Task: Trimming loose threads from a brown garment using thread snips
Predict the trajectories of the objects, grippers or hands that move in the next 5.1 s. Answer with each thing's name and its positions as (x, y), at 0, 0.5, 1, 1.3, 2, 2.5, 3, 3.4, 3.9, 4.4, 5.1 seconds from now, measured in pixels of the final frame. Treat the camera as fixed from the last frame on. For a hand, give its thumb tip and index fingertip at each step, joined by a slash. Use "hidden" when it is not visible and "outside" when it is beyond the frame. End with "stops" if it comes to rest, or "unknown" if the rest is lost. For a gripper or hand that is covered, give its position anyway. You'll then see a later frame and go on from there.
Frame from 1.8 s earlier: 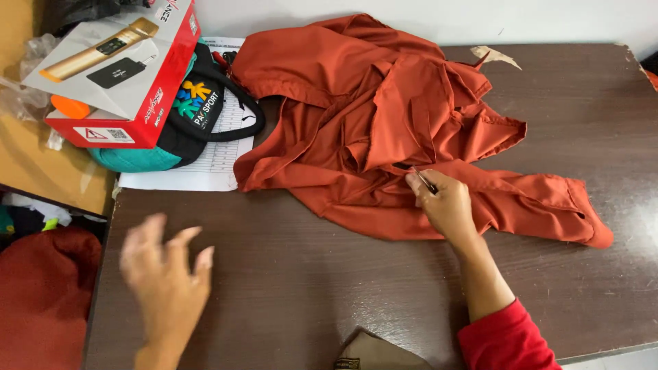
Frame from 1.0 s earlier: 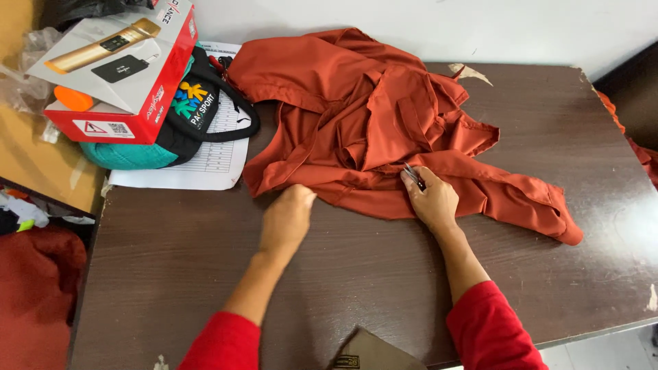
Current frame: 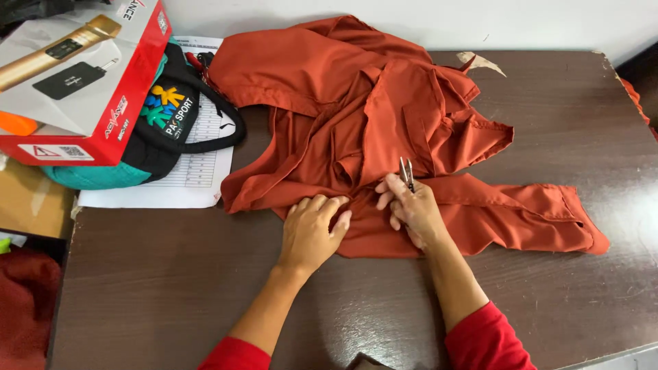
rust-brown garment: (375, 139) (375, 138) (376, 137) (373, 133) (375, 133) (375, 135) (374, 136) (381, 140) (375, 138) (376, 138) (380, 165)
thread snips: (407, 176) (381, 206) (368, 207) (369, 216) (362, 208) (366, 220) (365, 218) (366, 219) (340, 227) (381, 225) (394, 242)
left hand: (350, 218)/(346, 200) (328, 200)/(332, 202) (311, 211)/(309, 207) (300, 222)/(302, 219) (314, 236)/(311, 239) (322, 226)/(324, 218) (316, 218)/(316, 219) (317, 239)/(314, 250) (315, 232)/(316, 227) (309, 232)/(302, 251) (350, 269)/(345, 234)
right hand: (388, 174)/(378, 187) (375, 212)/(379, 210) (358, 215)/(358, 198) (347, 227)/(349, 204) (352, 214)/(348, 209) (350, 229)/(357, 237) (355, 227)/(360, 234) (348, 226)/(344, 224) (333, 233)/(328, 213) (359, 240)/(352, 223) (382, 251)/(389, 249)

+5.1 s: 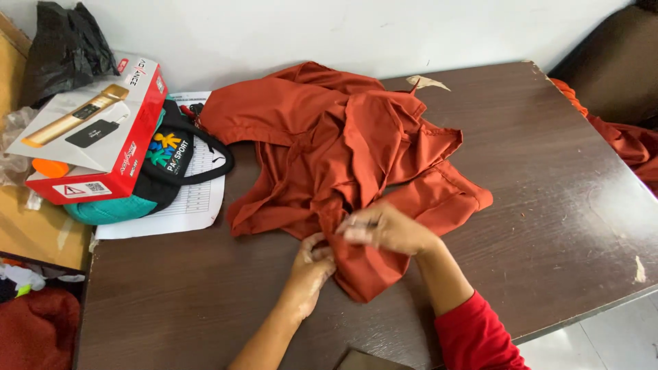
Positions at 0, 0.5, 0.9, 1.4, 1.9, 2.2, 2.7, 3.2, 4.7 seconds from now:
rust-brown garment: (344, 170) (350, 175) (373, 145) (391, 135) (438, 164) (422, 173) (332, 124) (351, 137) (369, 123)
thread snips: (360, 226) (353, 227) (516, 143) (491, 155) (467, 167) (441, 204) (371, 106) (347, 166) (389, 195)
left hand: (335, 265)/(329, 236) (352, 282)/(350, 272) (243, 222)/(246, 215) (244, 177)/(249, 158) (301, 148)/(301, 139) (317, 164)/(325, 163) (248, 250)/(262, 240) (296, 261)/(292, 232) (262, 169)/(261, 164)
right hand: (349, 232)/(358, 234) (342, 244)/(342, 214) (507, 157)/(503, 154) (460, 207)/(460, 193) (449, 166)/(465, 161) (436, 208)/(438, 186) (349, 122)/(354, 111) (337, 176)/(347, 162) (376, 203)/(368, 203)

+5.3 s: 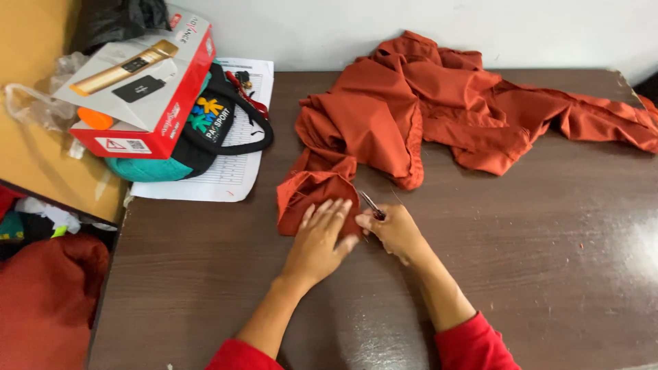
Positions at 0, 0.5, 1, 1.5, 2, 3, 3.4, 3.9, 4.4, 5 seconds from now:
rust-brown garment: (432, 115) (413, 114) (416, 112) (414, 113) (415, 111) (403, 118) (402, 118) (414, 116) (415, 108) (416, 105)
thread snips: (373, 207) (360, 324) (373, 210) (357, 225) (361, 234) (360, 336) (352, 313) (364, 203) (336, 221) (334, 199)
left hand: (356, 237)/(348, 202) (318, 202)/(313, 220) (344, 217)/(343, 209) (331, 206)/(330, 187) (308, 197)/(311, 199) (299, 185)/(308, 182) (302, 187)/(308, 180) (331, 205)/(333, 197) (316, 197)/(316, 192) (321, 201)/(321, 195)
right hand: (359, 218)/(362, 222) (352, 330)/(337, 324) (345, 214)/(344, 212) (338, 225)/(343, 213) (339, 228)/(344, 225) (358, 317)/(344, 302) (325, 327)/(309, 300) (341, 198)/(353, 189) (325, 226)/(332, 226) (331, 206)/(331, 217)

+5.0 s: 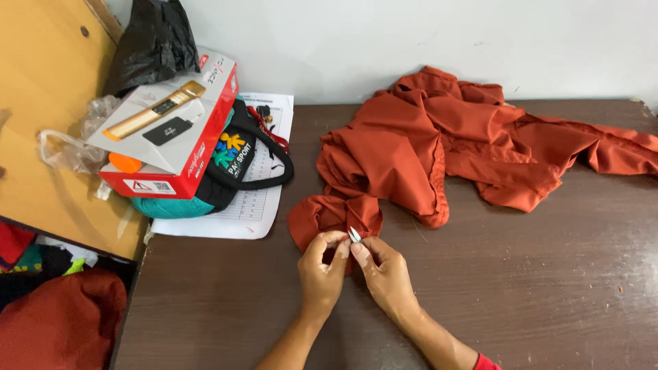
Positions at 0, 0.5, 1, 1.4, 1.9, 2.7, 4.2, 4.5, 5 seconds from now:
thread snips: (358, 239) (383, 245) (363, 243) (368, 243) (365, 240) (363, 237) (366, 238) (367, 238) (379, 240)
left hand: (345, 242)/(345, 236) (351, 245)/(350, 239) (336, 234)/(341, 227) (342, 237)/(353, 237) (347, 235)/(355, 227) (345, 234)/(353, 225) (344, 236)/(347, 236) (343, 237)/(347, 237) (356, 243)/(354, 238)
right hand: (355, 247)/(354, 258) (363, 240)/(372, 233) (359, 250)/(360, 254) (363, 251)/(369, 250) (358, 243)/(363, 239) (360, 240)/(359, 242) (363, 242)/(361, 247) (366, 241)/(362, 248) (363, 241)/(364, 238)

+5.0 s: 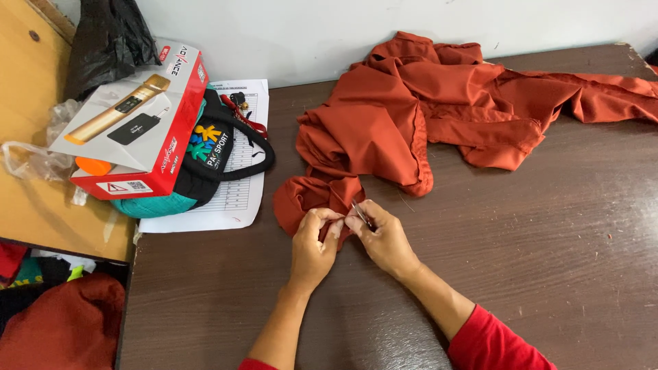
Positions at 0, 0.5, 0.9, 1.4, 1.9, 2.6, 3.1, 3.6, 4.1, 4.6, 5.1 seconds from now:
thread snips: (363, 216) (339, 249) (357, 220) (355, 222) (359, 218) (366, 227) (350, 223) (356, 220) (352, 220) (355, 221) (360, 209)
left hand: (340, 221)/(336, 217) (322, 213)/(316, 208) (328, 215)/(325, 212) (328, 217)/(320, 207) (330, 219)/(325, 202) (328, 214)/(328, 200) (319, 212)/(321, 198) (328, 212)/(330, 199) (325, 213)/(326, 201) (328, 214)/(330, 201) (333, 212)/(338, 200)
right hand: (347, 219)/(348, 216) (330, 259)/(331, 244) (349, 227)/(352, 222) (350, 230)/(354, 219) (347, 228)/(355, 219) (345, 228)/(353, 215) (340, 231)/(351, 218) (345, 224)/(354, 214) (345, 228)/(352, 215) (345, 224)/(353, 215) (349, 217)/(358, 211)

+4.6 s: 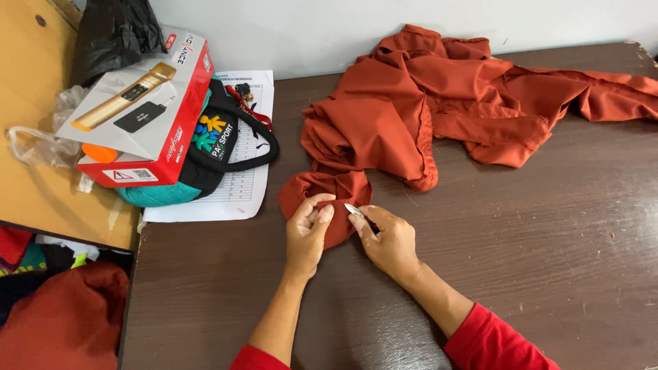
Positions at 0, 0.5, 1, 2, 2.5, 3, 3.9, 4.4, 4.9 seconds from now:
thread snips: (359, 215) (364, 203) (357, 214) (379, 199) (376, 201) (355, 219) (356, 216) (355, 217) (362, 219)
left hand: (332, 207)/(335, 195) (338, 205)/(342, 193) (341, 209)/(348, 198) (340, 210)/(345, 198) (338, 210)/(342, 199) (341, 217)/(346, 204) (327, 207)/(328, 194) stops
right hand: (349, 218)/(356, 209) (353, 211)/(362, 205) (354, 216)/(354, 208) (370, 190)/(365, 196) (367, 192)/(362, 198) (357, 219)/(351, 212) (346, 222)/(357, 211) (345, 220)/(353, 210) (345, 225)/(344, 222)

